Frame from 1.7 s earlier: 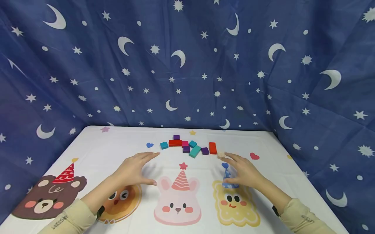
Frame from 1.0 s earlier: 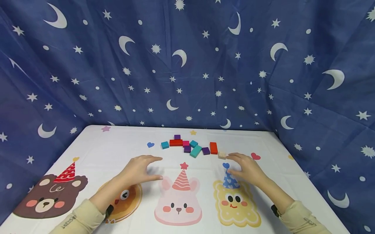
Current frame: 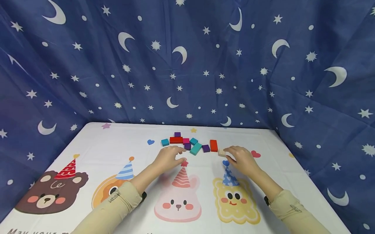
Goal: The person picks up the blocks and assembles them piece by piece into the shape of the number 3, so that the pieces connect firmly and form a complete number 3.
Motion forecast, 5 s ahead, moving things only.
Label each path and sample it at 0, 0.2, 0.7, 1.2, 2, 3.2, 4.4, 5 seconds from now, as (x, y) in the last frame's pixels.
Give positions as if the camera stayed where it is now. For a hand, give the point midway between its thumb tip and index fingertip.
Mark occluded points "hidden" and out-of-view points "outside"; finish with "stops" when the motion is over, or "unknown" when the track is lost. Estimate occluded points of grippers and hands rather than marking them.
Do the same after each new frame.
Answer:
long teal block: (196, 149) (196, 149) (196, 149) (197, 148) (197, 147) (195, 153) (179, 157) (177, 157)
left hand: (185, 156) (189, 153) (193, 150) (195, 148) (195, 150) (191, 156) (176, 158) (174, 159)
right hand: (224, 154) (223, 153) (220, 148) (217, 144) (208, 143) (202, 142) (194, 142) (195, 142)

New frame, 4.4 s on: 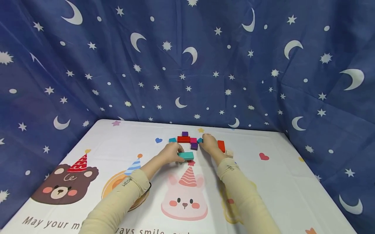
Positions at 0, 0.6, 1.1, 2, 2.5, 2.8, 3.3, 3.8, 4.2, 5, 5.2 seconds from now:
long teal block: (186, 156) (185, 157) (184, 159) (190, 165) (192, 168) (192, 168) (193, 168) (193, 168) (190, 166) (188, 164) (187, 164)
small blue-teal block: (200, 140) (202, 140) (202, 140) (204, 159) (205, 167) (205, 169) (204, 169) (204, 170) (200, 166) stops
left hand: (183, 158) (182, 158) (181, 160) (188, 165) (190, 168) (190, 169) (191, 169) (191, 169) (188, 166) (185, 164) (185, 164)
right hand: (201, 142) (203, 142) (202, 142) (203, 160) (205, 168) (204, 170) (203, 169) (202, 169) (200, 166) (196, 165) (196, 165)

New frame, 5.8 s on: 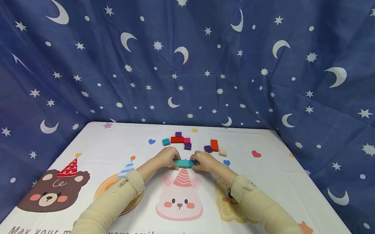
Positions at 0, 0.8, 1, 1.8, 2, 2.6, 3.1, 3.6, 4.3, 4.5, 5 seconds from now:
small purple block: (187, 146) (187, 146) (187, 146) (187, 146) (187, 145) (188, 146) (192, 146) (194, 147) (196, 154) stops
right hand: (190, 165) (189, 158) (191, 150) (187, 146) (186, 146) (189, 147) (193, 148) (195, 148) (196, 154) (198, 156) (198, 158)

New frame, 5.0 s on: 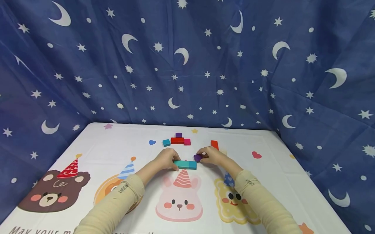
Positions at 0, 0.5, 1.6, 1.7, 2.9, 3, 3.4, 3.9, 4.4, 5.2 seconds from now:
right hand: (198, 158) (198, 159) (202, 156) (202, 155) (190, 143) stops

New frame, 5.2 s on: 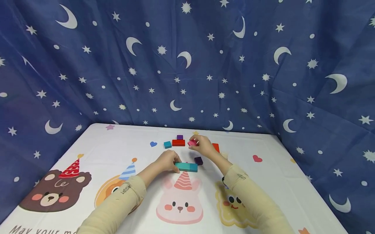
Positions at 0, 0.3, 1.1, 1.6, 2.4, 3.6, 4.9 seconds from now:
small pink block: (192, 143) (194, 145) (198, 153) (201, 160) (200, 175) stops
right hand: (189, 144) (192, 147) (196, 153) (201, 163) (200, 177) stops

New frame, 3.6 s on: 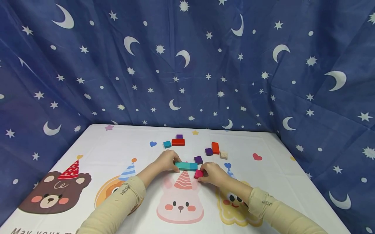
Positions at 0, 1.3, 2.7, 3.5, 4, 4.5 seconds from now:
right hand: (198, 177) (199, 175) (223, 155) (225, 157) (225, 155) (225, 152)

